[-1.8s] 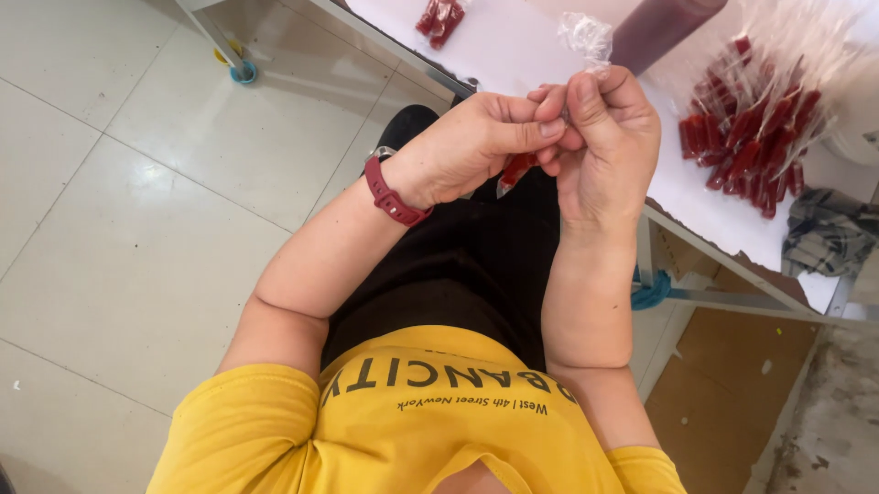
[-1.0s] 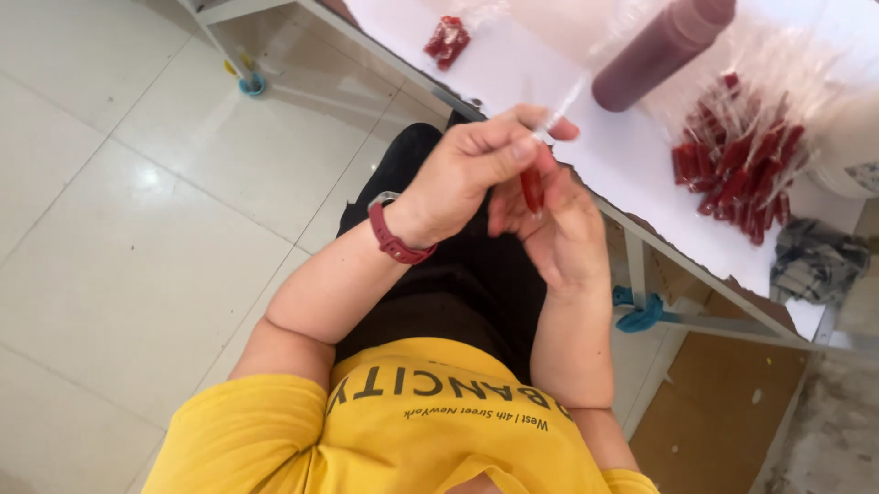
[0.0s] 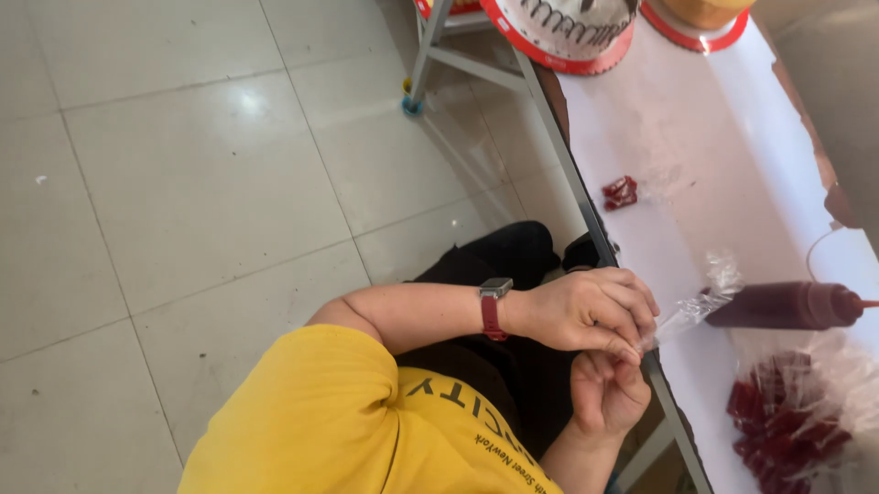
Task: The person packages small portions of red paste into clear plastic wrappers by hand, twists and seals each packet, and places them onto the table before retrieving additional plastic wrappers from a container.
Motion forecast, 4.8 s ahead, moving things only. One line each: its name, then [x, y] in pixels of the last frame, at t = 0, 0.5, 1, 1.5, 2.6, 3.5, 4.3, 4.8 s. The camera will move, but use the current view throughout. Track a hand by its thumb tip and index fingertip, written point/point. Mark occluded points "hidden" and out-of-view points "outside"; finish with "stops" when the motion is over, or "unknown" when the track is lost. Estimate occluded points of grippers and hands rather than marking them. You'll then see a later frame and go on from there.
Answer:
clear plastic packet of red paste: [657, 333] [662, 336] [608, 338] [582, 306] [616, 273] [656, 303] [636, 344] [654, 349]
left hand: [626, 355]/[626, 348] [642, 353]/[643, 348] [607, 316]/[604, 310] [624, 286]/[622, 294] [616, 257]/[623, 263] [648, 315]/[644, 313] [644, 320]/[645, 332] [643, 339]/[619, 326]
right hand: [637, 357]/[635, 338] [620, 357]/[625, 334] [614, 350]/[602, 344] [702, 289]/[718, 287] [604, 292]/[649, 293] [644, 320]/[650, 316] [690, 371]/[658, 370] [735, 384]/[710, 379]

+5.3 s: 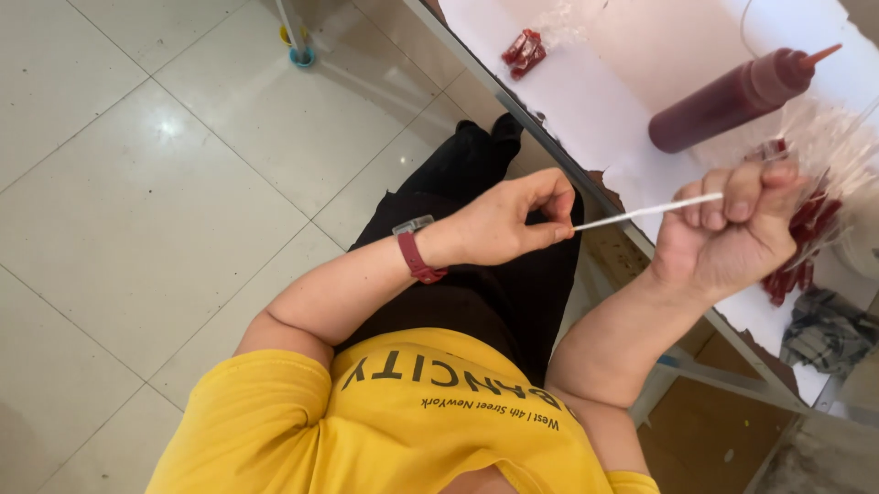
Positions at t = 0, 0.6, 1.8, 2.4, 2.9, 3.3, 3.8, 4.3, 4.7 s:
clear plastic packet of red paste: [584, 226] [542, 184] [537, 159] [519, 192] [578, 203] [628, 283] [753, 236] hidden hidden
left hand: [570, 234]/[561, 215] [512, 151]/[522, 142] [523, 160]/[535, 139] [523, 159]/[537, 165] [568, 208]/[560, 204] [603, 289]/[605, 283] [523, 183]/[533, 157] [496, 127]/[503, 107] [438, 75]/[442, 60]
right hand: [793, 176]/[765, 184] [514, 199]/[498, 202] [531, 174]/[541, 162] [554, 172]/[546, 175] [624, 196]/[614, 199] [759, 282]/[748, 286] outside [861, 191]/[853, 188] [593, 55]/[593, 68]

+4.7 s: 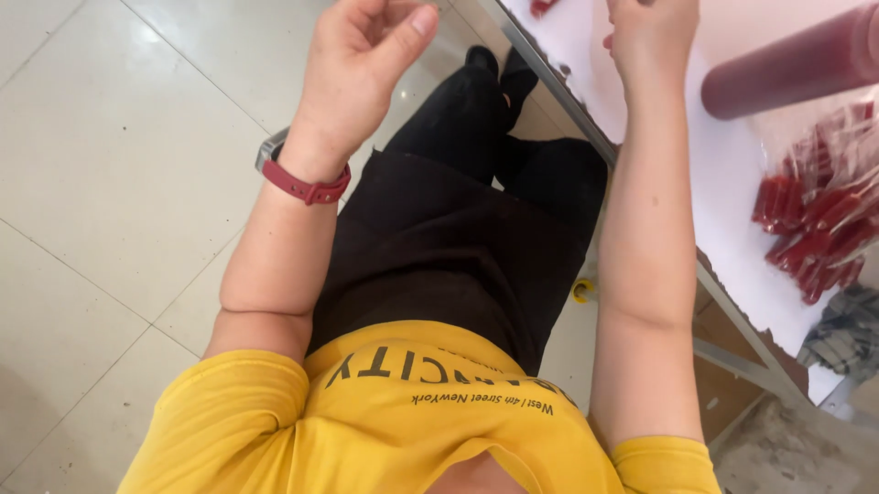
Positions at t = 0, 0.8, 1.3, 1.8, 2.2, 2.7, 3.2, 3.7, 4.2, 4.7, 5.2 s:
clear plastic packet of red paste: hidden [541, 102] [606, 183] [607, 197] [612, 230] [627, 213] [618, 250] [619, 270] [560, 162] [570, 170] [551, 190]
left hand: [427, 17]/outside [563, 72]/[594, 47] [626, 132]/[663, 130] [639, 174]/[651, 178] [634, 202]/[641, 214] [593, 233]/[620, 205] [641, 217]/[671, 223] [633, 242]/[639, 255] [557, 143]/[571, 145] [557, 160]/[557, 155] [560, 189]/[561, 184]
right hand: outside [647, 25]/[661, 23] [691, 116]/[674, 93] [729, 118]/[712, 115] [770, 107]/[752, 100] [808, 150]/[779, 142] [764, 165]/[737, 163] [778, 148]/[745, 143] [566, 178]/[549, 154] [575, 185]/[576, 151] [583, 191]/[549, 174]

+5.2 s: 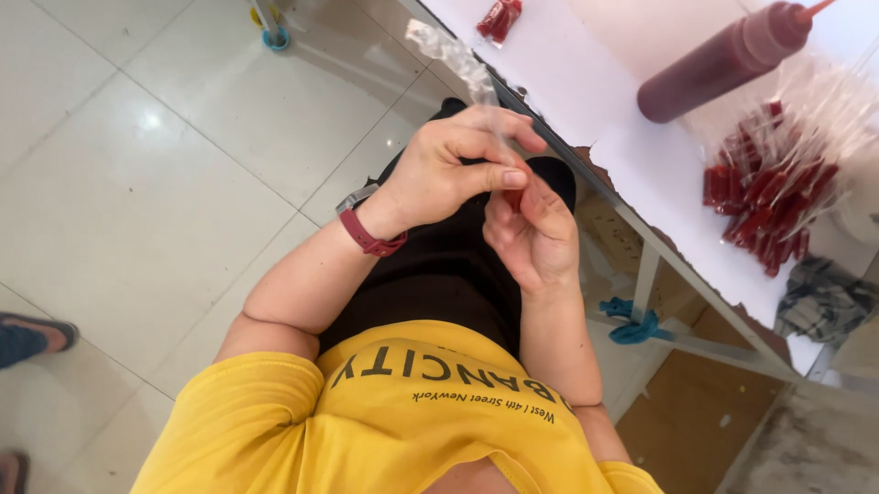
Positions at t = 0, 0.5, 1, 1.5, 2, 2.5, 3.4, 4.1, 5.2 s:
clear plastic packet of red paste: [512, 185] [551, 154] [549, 223] [511, 174] [483, 141] [542, 131] [507, 178] [569, 208] [528, 175]
left hand: [517, 180]/[518, 176] [520, 181]/[522, 182] [546, 200]/[558, 197] [497, 170]/[508, 165] [482, 108]/[501, 105] [505, 132]/[528, 131] [513, 154]/[511, 164] [552, 216]/[541, 202] [531, 162]/[541, 154]
right hand: [541, 187]/[512, 175] [521, 203]/[513, 178] [520, 185]/[513, 186] [593, 197]/[609, 189] [573, 168]/[618, 140] [512, 147]/[524, 149] [518, 195]/[512, 205] [695, 181]/[652, 198] [576, 171]/[565, 162]

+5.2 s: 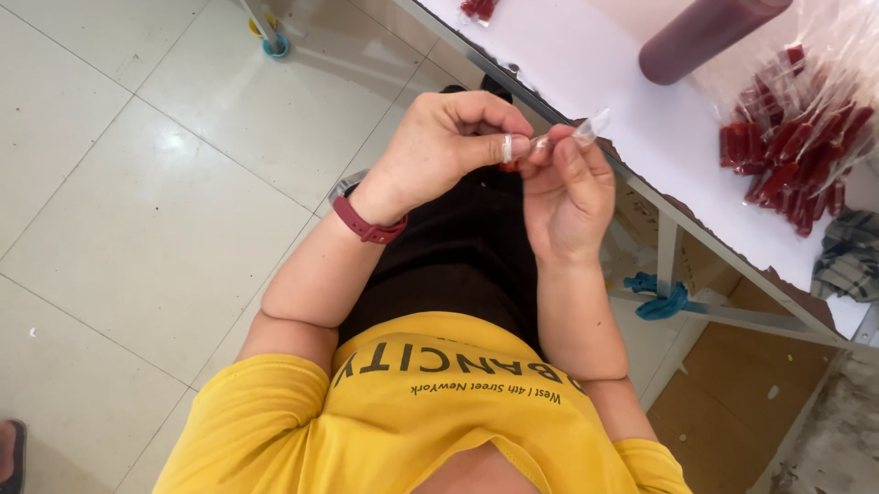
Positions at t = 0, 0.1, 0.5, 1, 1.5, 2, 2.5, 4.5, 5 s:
clear plastic packet of red paste: [516, 155] [502, 175] [515, 141] [518, 165] [512, 160] [502, 178] [485, 181] hidden hidden
left hand: [516, 141]/[526, 132] [513, 138]/[519, 123] [510, 135]/[515, 121] [511, 133]/[511, 105] [514, 138]/[527, 98] [505, 122]/[496, 114] [506, 142]/[522, 146] [436, 109]/[439, 91] unknown
right hand: [567, 145]/[555, 137] [555, 152]/[562, 124] [508, 152]/[522, 149] [538, 142]/[537, 139] [527, 147]/[532, 144] [527, 154]/[530, 147] [548, 160]/[542, 157] unknown

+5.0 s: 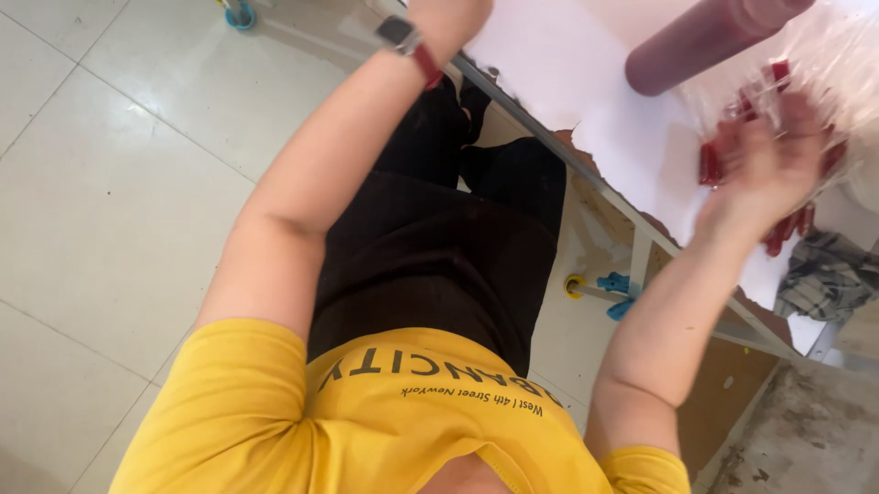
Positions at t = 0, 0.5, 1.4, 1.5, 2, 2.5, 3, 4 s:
clear plastic packet of red paste: hidden [533, 27] [542, 189] [544, 189] [552, 212] [526, 171] [492, 152] [521, 207]
right hand: [751, 123]/[786, 103] [613, 115]/[623, 92] [657, 85]/[636, 92] [666, 86]/[644, 92] [667, 99]/[644, 98] [628, 115]/[594, 97] [503, 175]/[491, 145] [565, 187]/[525, 187]

